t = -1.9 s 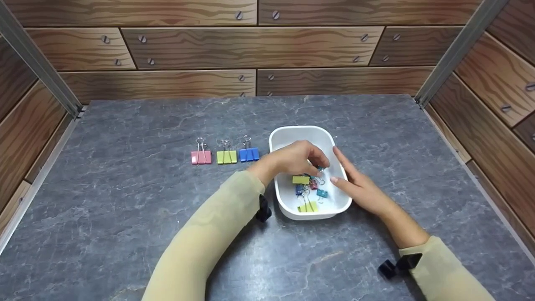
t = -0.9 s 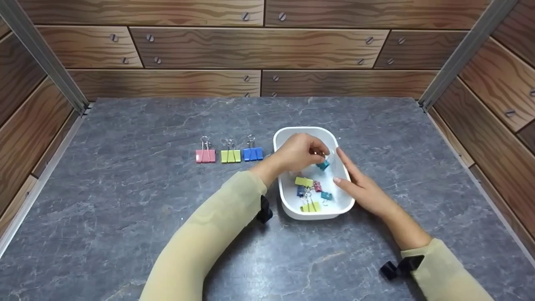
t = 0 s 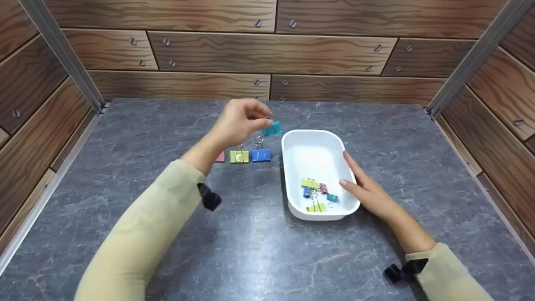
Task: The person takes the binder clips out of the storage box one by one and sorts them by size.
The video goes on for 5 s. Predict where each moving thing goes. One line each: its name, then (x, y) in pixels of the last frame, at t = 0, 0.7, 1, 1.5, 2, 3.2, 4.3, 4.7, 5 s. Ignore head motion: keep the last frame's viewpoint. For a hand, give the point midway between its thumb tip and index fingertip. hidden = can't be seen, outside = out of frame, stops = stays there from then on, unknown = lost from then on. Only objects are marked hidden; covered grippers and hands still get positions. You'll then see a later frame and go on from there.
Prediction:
medium teal binder clip: (272, 129) (251, 151) (254, 161) (258, 168) (259, 170) (263, 174) (264, 176) stops
left hand: (280, 126) (263, 146) (266, 155) (269, 161) (270, 163) (274, 166) (275, 170) (273, 158) (283, 157)

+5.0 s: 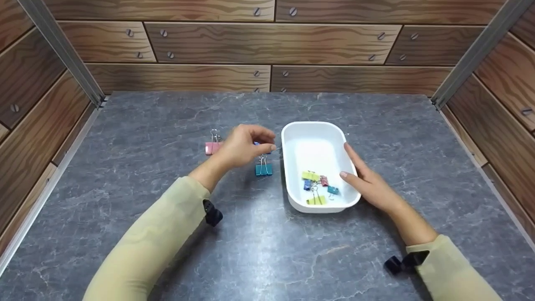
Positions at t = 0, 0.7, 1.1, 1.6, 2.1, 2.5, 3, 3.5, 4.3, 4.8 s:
medium yellow binder clip: (311, 176) (311, 176) (311, 176) (311, 176) (311, 176) (312, 176) (311, 176) (311, 167) (274, 144) (246, 148)
left hand: (284, 149) (317, 165) (319, 173) (320, 176) (320, 178) (318, 176) (321, 170) (322, 160) (284, 135) (258, 140)

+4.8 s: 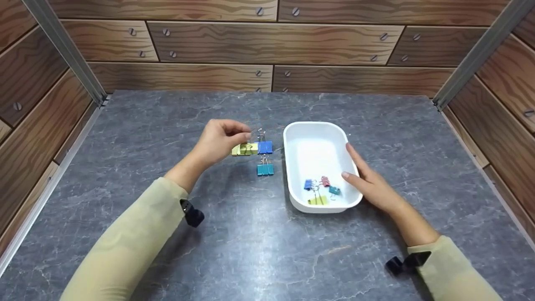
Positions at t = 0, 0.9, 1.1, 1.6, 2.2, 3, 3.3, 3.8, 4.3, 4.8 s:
medium yellow binder clip: (248, 148) (238, 168) stops
left hand: (260, 140) (249, 157) (250, 158) (251, 161) (251, 160) (246, 154) (249, 145) (283, 145) (317, 165) (325, 182)

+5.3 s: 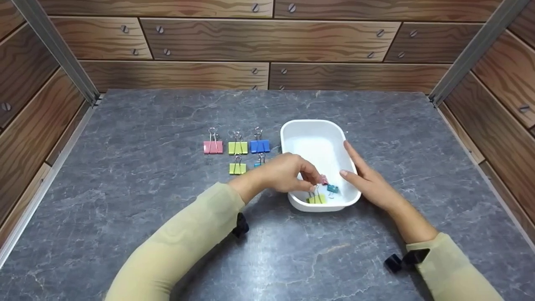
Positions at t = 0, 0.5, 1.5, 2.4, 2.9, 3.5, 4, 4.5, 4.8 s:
medium yellow binder clip: (317, 199) (317, 199) (315, 194) (313, 168) (292, 151) (241, 143) (222, 153) (215, 161) (213, 166)
left hand: (324, 190) (323, 194) (327, 185) (324, 160) (301, 142) (251, 134) (231, 144) (224, 152) (224, 155)

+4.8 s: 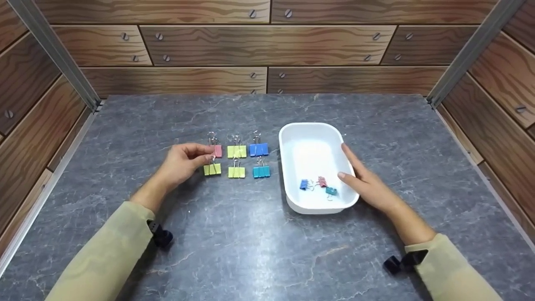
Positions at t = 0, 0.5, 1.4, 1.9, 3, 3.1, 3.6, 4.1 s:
left hand: (223, 159) (222, 162) (220, 163) (212, 155) (305, 155) (313, 159) (320, 175) (318, 187)

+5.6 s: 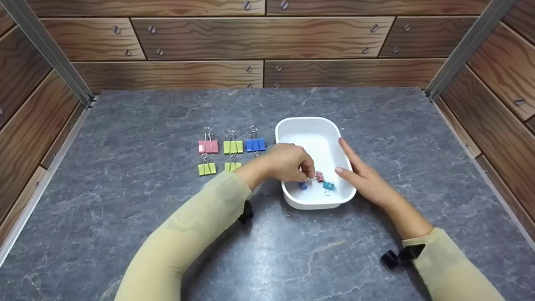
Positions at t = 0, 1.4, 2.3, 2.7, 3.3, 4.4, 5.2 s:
small blue binder clip: (303, 186) (281, 153) (260, 175) (261, 184) (261, 188) stops
left hand: (315, 182) (287, 150) (268, 171) (270, 181) (270, 184) (266, 170) (326, 171)

